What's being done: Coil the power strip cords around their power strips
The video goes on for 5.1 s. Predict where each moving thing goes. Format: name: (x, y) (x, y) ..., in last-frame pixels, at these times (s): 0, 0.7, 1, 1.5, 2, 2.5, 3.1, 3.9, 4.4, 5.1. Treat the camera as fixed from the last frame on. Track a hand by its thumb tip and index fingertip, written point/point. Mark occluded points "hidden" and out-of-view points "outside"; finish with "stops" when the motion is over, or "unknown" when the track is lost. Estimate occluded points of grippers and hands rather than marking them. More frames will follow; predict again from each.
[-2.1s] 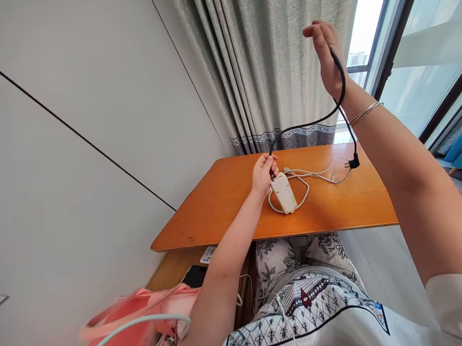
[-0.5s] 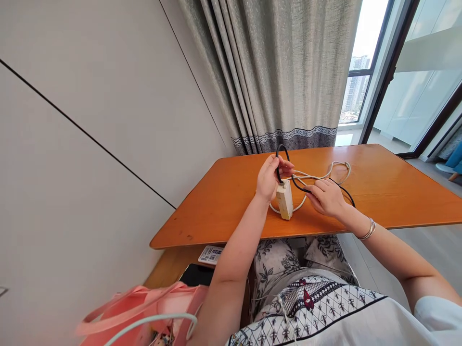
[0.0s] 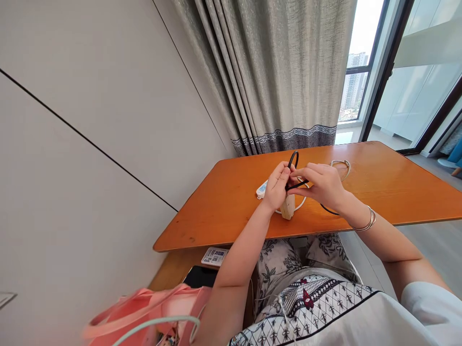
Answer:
left hand: (293, 164)/(293, 174) (280, 158)/(280, 182) (279, 159)/(276, 183) (271, 158)/(270, 182) (273, 161)/(276, 183) (288, 174)/(299, 180) (287, 172)/(286, 189) (282, 164)/(283, 184) (287, 161)/(289, 182) (296, 168)/(289, 190)
right hand: (288, 187)/(291, 180) (301, 157)/(294, 157) (303, 161)/(292, 157) (302, 200)/(294, 188) (302, 198)/(301, 196) (289, 199)/(293, 197) (306, 166)/(302, 154) (300, 163)/(294, 157) (303, 166)/(300, 165) (300, 175)/(303, 167)

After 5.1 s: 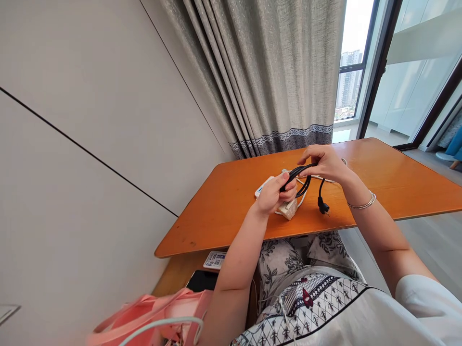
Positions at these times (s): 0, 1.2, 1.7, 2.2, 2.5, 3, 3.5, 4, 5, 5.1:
cream power strip with black cord: (289, 208) (285, 204) (287, 206) (290, 210) (290, 208) (289, 204) (287, 202) (289, 198) (297, 180) (297, 180)
left hand: (290, 167)/(285, 189) (266, 161)/(272, 182) (277, 170)/(280, 186) (287, 172)/(289, 184) (279, 172)/(291, 184) (268, 160)/(275, 180) (267, 155)/(272, 177) (265, 159)/(265, 179) (286, 176)/(296, 177) (286, 176)/(296, 177)
right hand: (294, 174)/(299, 167) (320, 204)/(307, 188) (302, 199)/(296, 197) (281, 191)/(269, 180) (282, 182)/(271, 151) (295, 168)/(291, 176) (302, 171)/(284, 176) (298, 217)/(292, 195) (299, 177)/(297, 179) (298, 176)/(297, 180)

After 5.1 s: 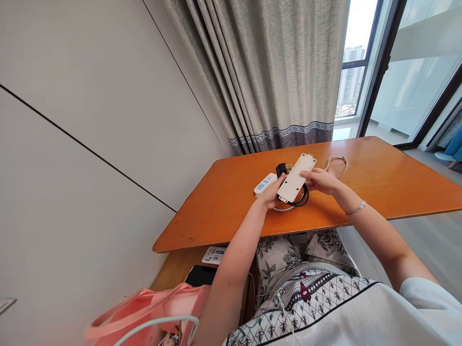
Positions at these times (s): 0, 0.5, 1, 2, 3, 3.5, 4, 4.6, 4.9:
cream power strip with black cord: (297, 178) (304, 166) (307, 165) (308, 164) (345, 147) hidden hidden (346, 147) (346, 147)
left hand: (286, 173)/(295, 175) (290, 174)/(295, 171) (301, 181)/(296, 172) (298, 182)/(293, 171) (301, 205)/(301, 195) (301, 205)/(301, 194) (301, 205)/(301, 195) (297, 198)/(297, 192) (275, 184)/(274, 177)
right hand: (298, 174)/(297, 177) (307, 162)/(307, 167) (311, 160)/(310, 164) (313, 160)/(313, 162) (348, 142)/(349, 144) unknown

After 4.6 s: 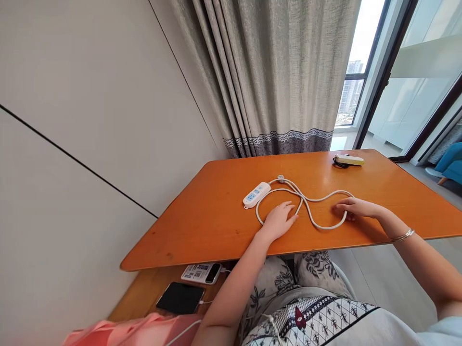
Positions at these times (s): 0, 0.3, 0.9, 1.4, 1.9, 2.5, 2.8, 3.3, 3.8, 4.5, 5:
white power strip with blue sockets and white cord: (256, 194) (256, 197) (253, 198) (274, 199) (281, 211) (287, 227) (279, 228) (296, 247) (291, 243) (287, 226) (287, 239)
left hand: (295, 214)/(295, 207) (272, 196)/(271, 187) (278, 185)/(280, 182) (271, 155)/(269, 172) (259, 166)/(264, 176) (302, 200)/(303, 207) (294, 196)/(294, 206) (281, 192)/(271, 212) (231, 179)/(234, 206) (281, 198)/(277, 216) (296, 209)/(294, 227)
right hand: (335, 205)/(333, 210) (344, 200)/(341, 197) (317, 202)/(315, 200) (311, 173)/(308, 175) (327, 192)/(322, 188) (298, 214)/(296, 212) (307, 201)/(305, 191) (307, 189)/(298, 190) (317, 208)/(309, 196) (300, 238)/(297, 232) (299, 220)/(291, 209)

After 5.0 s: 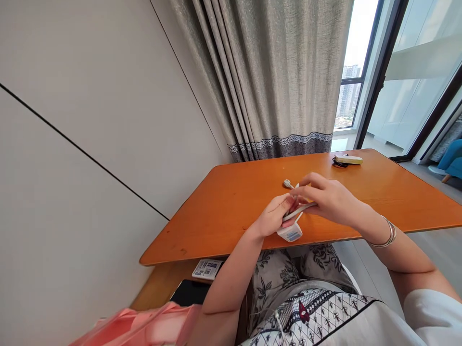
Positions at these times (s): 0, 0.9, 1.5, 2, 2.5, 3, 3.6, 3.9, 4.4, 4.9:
white power strip with blue sockets and white cord: (290, 230) (300, 250) (301, 250) (298, 227) (282, 210) (285, 218) (288, 253) (296, 247) (279, 207) (280, 212)
left hand: (295, 195)/(295, 213) (285, 187)/(280, 207) (284, 184)/(281, 203) (253, 174)/(260, 195) (229, 173)/(247, 191) (279, 192)/(285, 205) (290, 198)/(286, 218) (260, 180)/(264, 202) (213, 173)/(232, 189) (250, 176)/(259, 192)
right hand: (298, 205)/(291, 197) (307, 185)/(303, 195) (308, 184)/(298, 185) (298, 209)/(292, 204) (322, 198)/(313, 193) (298, 225)/(288, 225) (306, 199)/(296, 192) (304, 187)/(295, 193) (317, 222)/(302, 208) (302, 238)/(303, 235)

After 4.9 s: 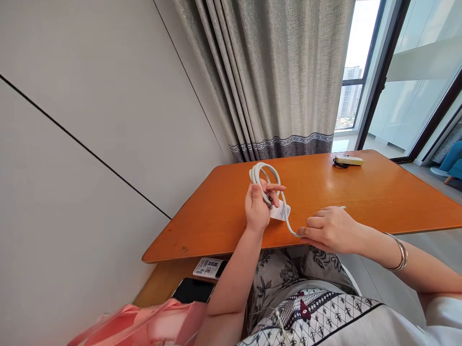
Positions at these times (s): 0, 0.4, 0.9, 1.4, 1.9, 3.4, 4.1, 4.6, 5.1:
white power strip with blue sockets and white cord: (280, 210) (298, 237) (300, 244) (302, 250) (291, 249) (285, 205) (300, 228) (300, 258) (295, 239)
left hand: (251, 175)/(260, 191) (282, 194)/(289, 209) (278, 185)/(282, 205) (268, 186)/(276, 207) (271, 203)/(282, 204) (290, 211)/(290, 210) (278, 199)/(282, 209) (269, 182)/(279, 189) (281, 195)/(291, 183)
right hand: (302, 237)/(303, 234) (290, 199)/(291, 196) (297, 181)/(290, 182) (299, 181)/(290, 187) (298, 185)/(298, 198) (292, 221)/(284, 215) (297, 196)/(300, 188) (301, 181)/(300, 191) (307, 183)/(309, 192)

